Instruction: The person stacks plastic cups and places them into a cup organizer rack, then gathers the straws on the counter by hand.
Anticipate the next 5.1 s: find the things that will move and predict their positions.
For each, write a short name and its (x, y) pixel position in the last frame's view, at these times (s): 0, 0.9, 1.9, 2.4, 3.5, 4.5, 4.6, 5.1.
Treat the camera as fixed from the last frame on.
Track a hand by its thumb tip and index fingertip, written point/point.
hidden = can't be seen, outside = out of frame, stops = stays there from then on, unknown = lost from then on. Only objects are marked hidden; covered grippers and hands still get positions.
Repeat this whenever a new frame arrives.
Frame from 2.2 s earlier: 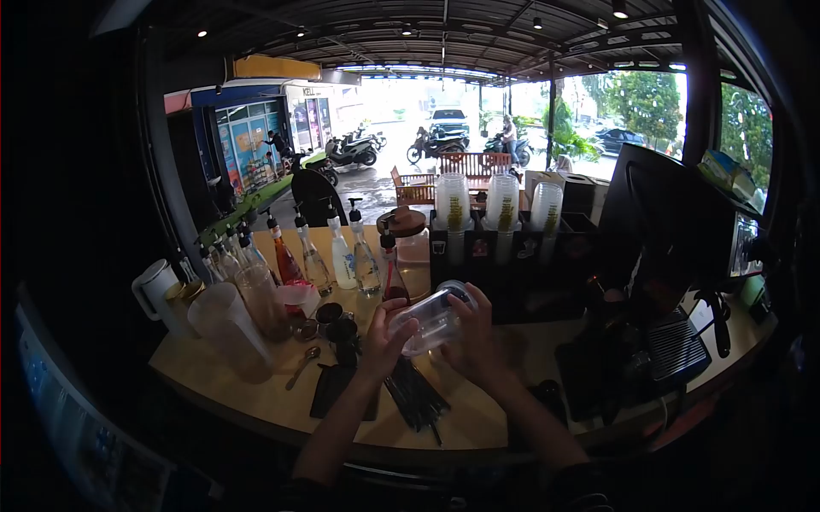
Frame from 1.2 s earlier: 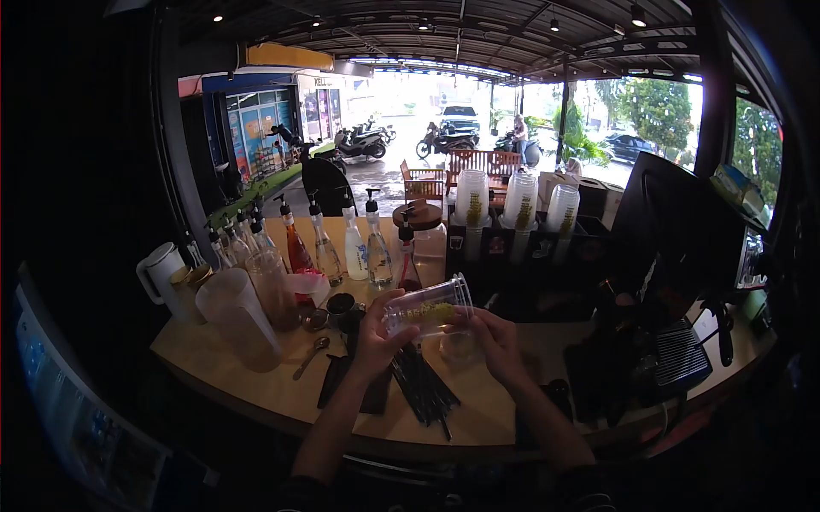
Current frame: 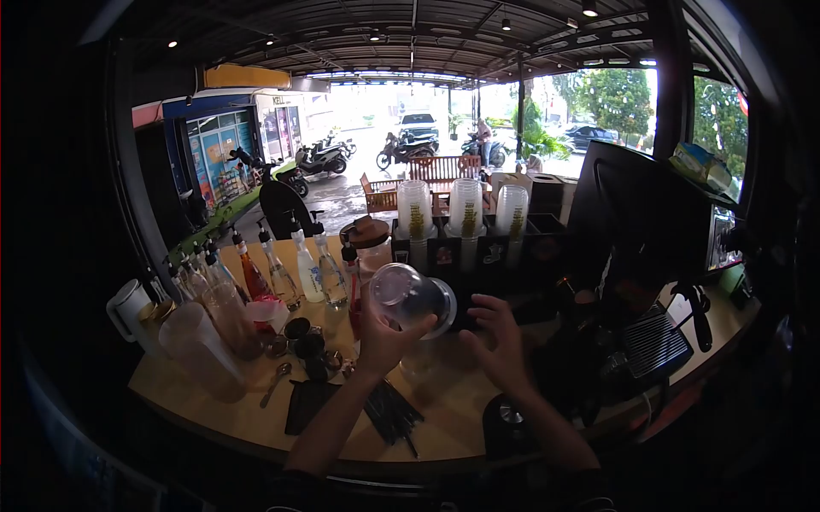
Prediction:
clear plastic cup with yellow logo: (413, 301) (514, 176) (511, 199) stops
clear plastic cup with yellow logo: (420, 362) (420, 362) (420, 362) (420, 362) (418, 346) (493, 309) (492, 311) (455, 316)
clear plastic cup with yellow logo: hidden hidden hidden hidden (384, 365) (432, 342) (438, 343) (429, 350)
left hand: (432, 316)/(397, 278) (465, 284)/(456, 236) (472, 286)/(461, 237) (442, 302)/(430, 261) (378, 395)/(360, 353) (434, 369)/(402, 341) (442, 373)/(418, 343) (440, 388)/(420, 356)
right hand: (459, 338)/(479, 294) (501, 178)/(525, 149) (500, 208)/(519, 181) (465, 244)/(481, 218) (391, 377)/(400, 355) (443, 358)/(490, 312) (446, 359)/(492, 310) (439, 375)/(473, 311)

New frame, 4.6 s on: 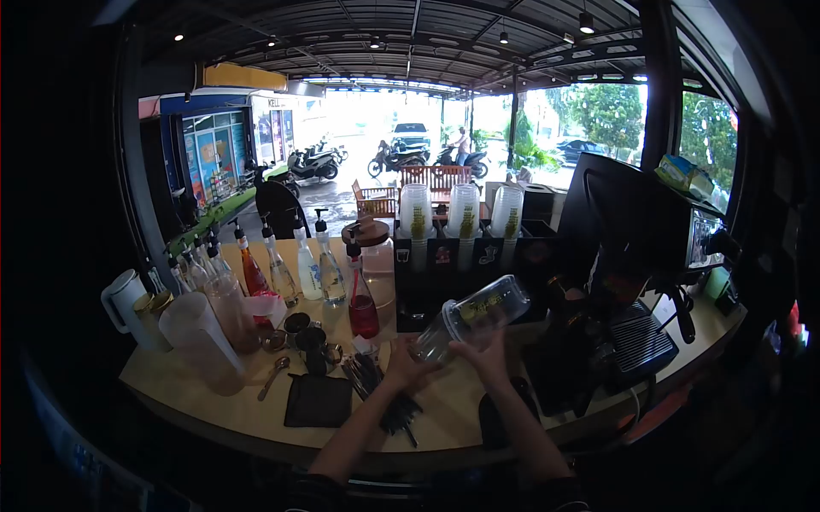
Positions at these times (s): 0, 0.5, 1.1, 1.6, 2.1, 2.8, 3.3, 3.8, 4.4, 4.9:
clear plastic cup with yellow logo: (487, 308) (463, 313) (362, 352) (357, 371) (367, 360) (387, 345) (405, 313) (486, 257) (469, 180) (467, 204)
left hand: (440, 366)/(416, 338) (439, 380)/(418, 350) (362, 378)/(329, 339) (352, 388)/(333, 354) (356, 375)/(341, 345) (378, 360)/(358, 329) (423, 334)/(390, 295) (468, 304)/(440, 249) (458, 282)/(448, 235) (458, 285)/(448, 234)
right hand: (449, 347)/(490, 303) (443, 361)/(473, 302) (398, 371)/(408, 326) (395, 368)/(379, 360) (410, 363)/(395, 353) (429, 360)/(415, 349) (446, 357)/(456, 323) (471, 276)/(506, 237) (458, 186)/(477, 151) (457, 209)/(467, 177)

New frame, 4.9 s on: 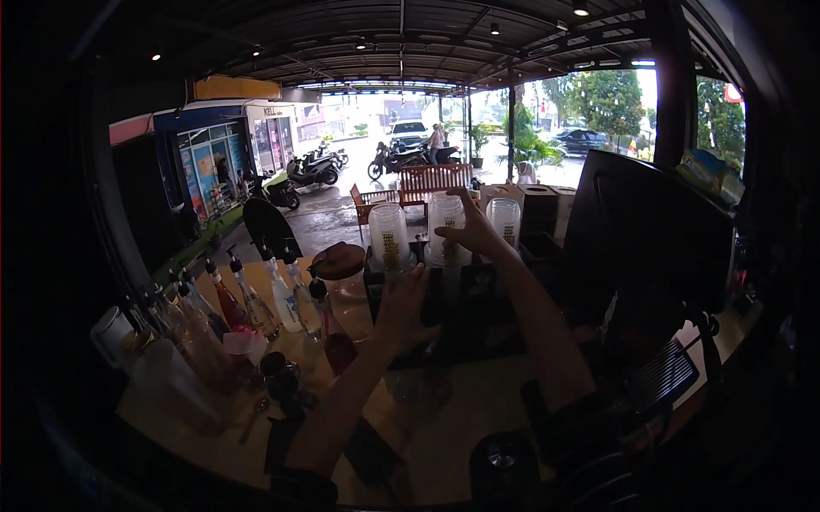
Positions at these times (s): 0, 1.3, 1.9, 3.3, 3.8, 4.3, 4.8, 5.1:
clear plastic cup with yellow logo: (416, 394) (395, 400) (358, 422) (387, 410) (428, 271) (383, 202) (385, 230) (386, 230)
left hand: (441, 327)/(426, 267) (389, 415)/(365, 383) (336, 429)/(339, 396) (412, 433)/(369, 386) (395, 338)/(361, 292) (398, 324)/(372, 273) stops
right hand: (436, 233)/(447, 191) (392, 423)/(408, 381) (402, 425)/(388, 408) (395, 442)/(429, 385) (413, 289)/(473, 227) (367, 206)/(387, 161) (370, 237)/(390, 194) (371, 242)/(391, 196)

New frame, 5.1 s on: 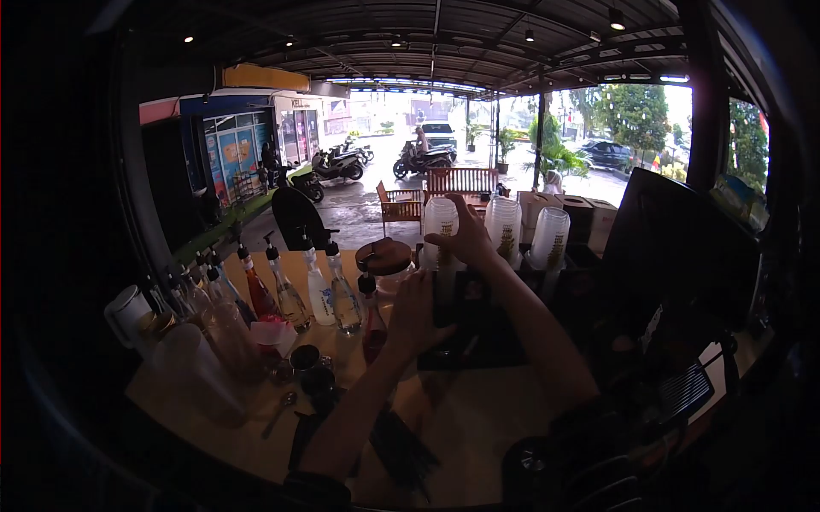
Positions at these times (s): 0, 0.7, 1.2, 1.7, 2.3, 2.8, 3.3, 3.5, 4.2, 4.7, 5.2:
bunch of black wrapped straws: (402, 451) (402, 451) (402, 451) (402, 451) (402, 451) (402, 451) (393, 445) (387, 442) (386, 427) (386, 406) (396, 430)
left hand: (454, 324)/(428, 272) (450, 292)/(423, 256) (447, 268)/(426, 243) (444, 292)/(424, 256) (446, 314)/(429, 267) (434, 379)/(416, 329) (382, 458)/(371, 429) (367, 457)/(362, 430) (354, 457)/(351, 437) unknown
right hand: (428, 239)/(450, 195) (433, 227)/(437, 197) (440, 252)/(460, 229) (444, 263)/(464, 240) (451, 297)/(461, 259) (438, 360)/(442, 313) (397, 454)/(408, 431) (383, 448)/(403, 425) (384, 438)/(390, 419) (395, 431)/(399, 413) (390, 432)/(401, 409)

